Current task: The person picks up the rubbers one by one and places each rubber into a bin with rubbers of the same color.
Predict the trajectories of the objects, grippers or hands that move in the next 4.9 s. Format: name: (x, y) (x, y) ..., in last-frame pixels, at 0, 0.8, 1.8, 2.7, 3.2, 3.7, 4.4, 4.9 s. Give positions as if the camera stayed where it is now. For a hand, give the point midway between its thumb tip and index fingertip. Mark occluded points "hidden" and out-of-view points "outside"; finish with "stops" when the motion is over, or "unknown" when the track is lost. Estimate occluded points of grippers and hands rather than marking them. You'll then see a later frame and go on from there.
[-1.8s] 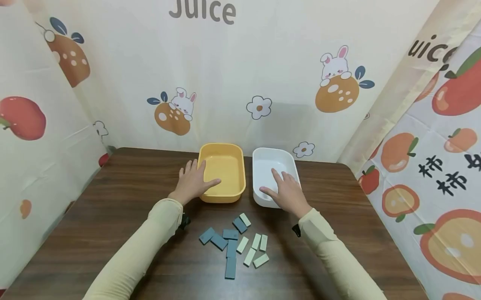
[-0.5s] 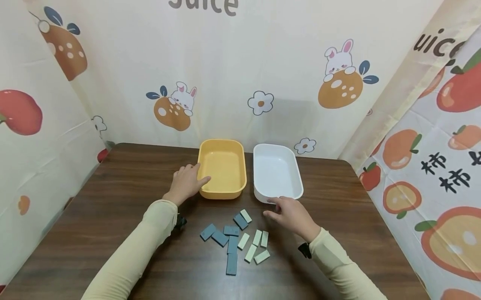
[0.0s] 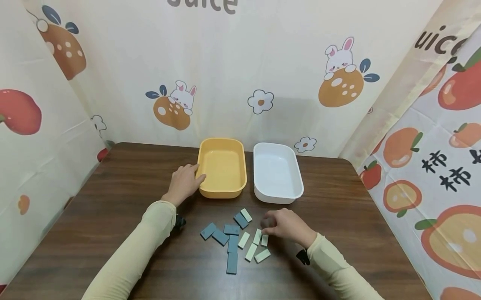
light green rubber: (265, 239) (265, 238) (267, 236) (271, 224) (273, 213) (274, 203) (275, 192) (275, 187)
right hand: (263, 228) (263, 242) (263, 240) (270, 226) (273, 214) (274, 206) (274, 193) (274, 188)

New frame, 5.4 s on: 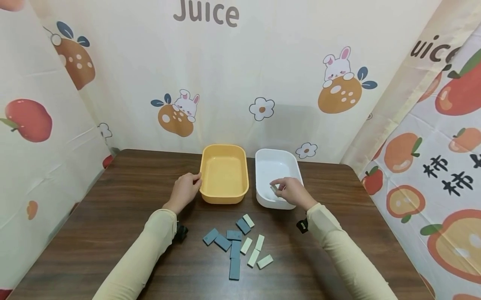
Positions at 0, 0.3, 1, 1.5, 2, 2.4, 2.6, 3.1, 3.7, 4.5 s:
light green rubber: (274, 188) (271, 189) (266, 193) stops
right hand: (273, 190) (270, 191) (266, 195) (264, 196) (263, 192) (266, 188) (269, 186) (277, 182) (291, 180) (303, 185)

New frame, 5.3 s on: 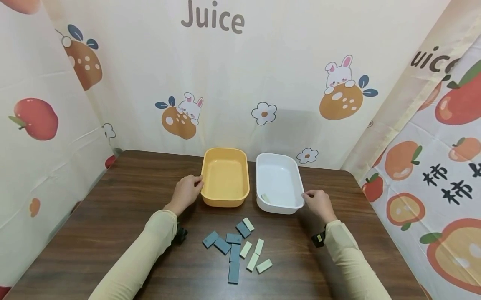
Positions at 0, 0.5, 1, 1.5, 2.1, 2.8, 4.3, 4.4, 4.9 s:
left hand: (202, 180) (202, 180) (201, 180) (200, 183) (202, 186) (206, 195) (214, 226) (214, 228) (214, 237)

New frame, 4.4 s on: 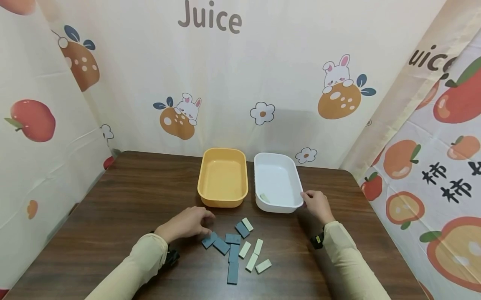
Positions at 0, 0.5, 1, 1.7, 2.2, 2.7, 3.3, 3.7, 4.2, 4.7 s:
dark blue rubber: (209, 240) (211, 239) (211, 238) (210, 235) (210, 234) (211, 228) (211, 219) (211, 211) (211, 201) (210, 195)
left hand: (212, 228) (212, 237) (214, 241) (213, 240) (212, 238) (215, 231) (215, 221) (215, 212) (215, 204) (214, 197)

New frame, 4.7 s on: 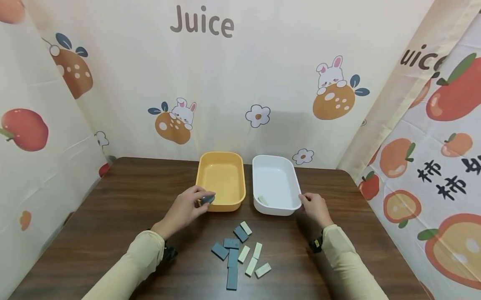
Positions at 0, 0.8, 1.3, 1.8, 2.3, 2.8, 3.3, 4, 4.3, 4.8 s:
dark blue rubber: (207, 199) (207, 189) (210, 191) (214, 196) (214, 200) stops
left hand: (211, 202) (211, 190) (214, 193) (218, 199) (215, 202) (221, 197) (217, 185) (203, 181) (199, 181) (195, 184)

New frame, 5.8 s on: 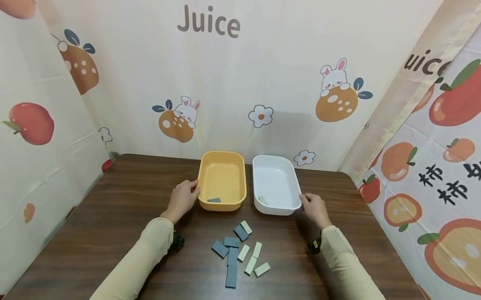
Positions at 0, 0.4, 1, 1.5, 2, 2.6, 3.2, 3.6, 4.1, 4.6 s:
right hand: (301, 199) (303, 195) (290, 197) (277, 206) (265, 217) (253, 227) (246, 232) (245, 233) (248, 232) (251, 231)

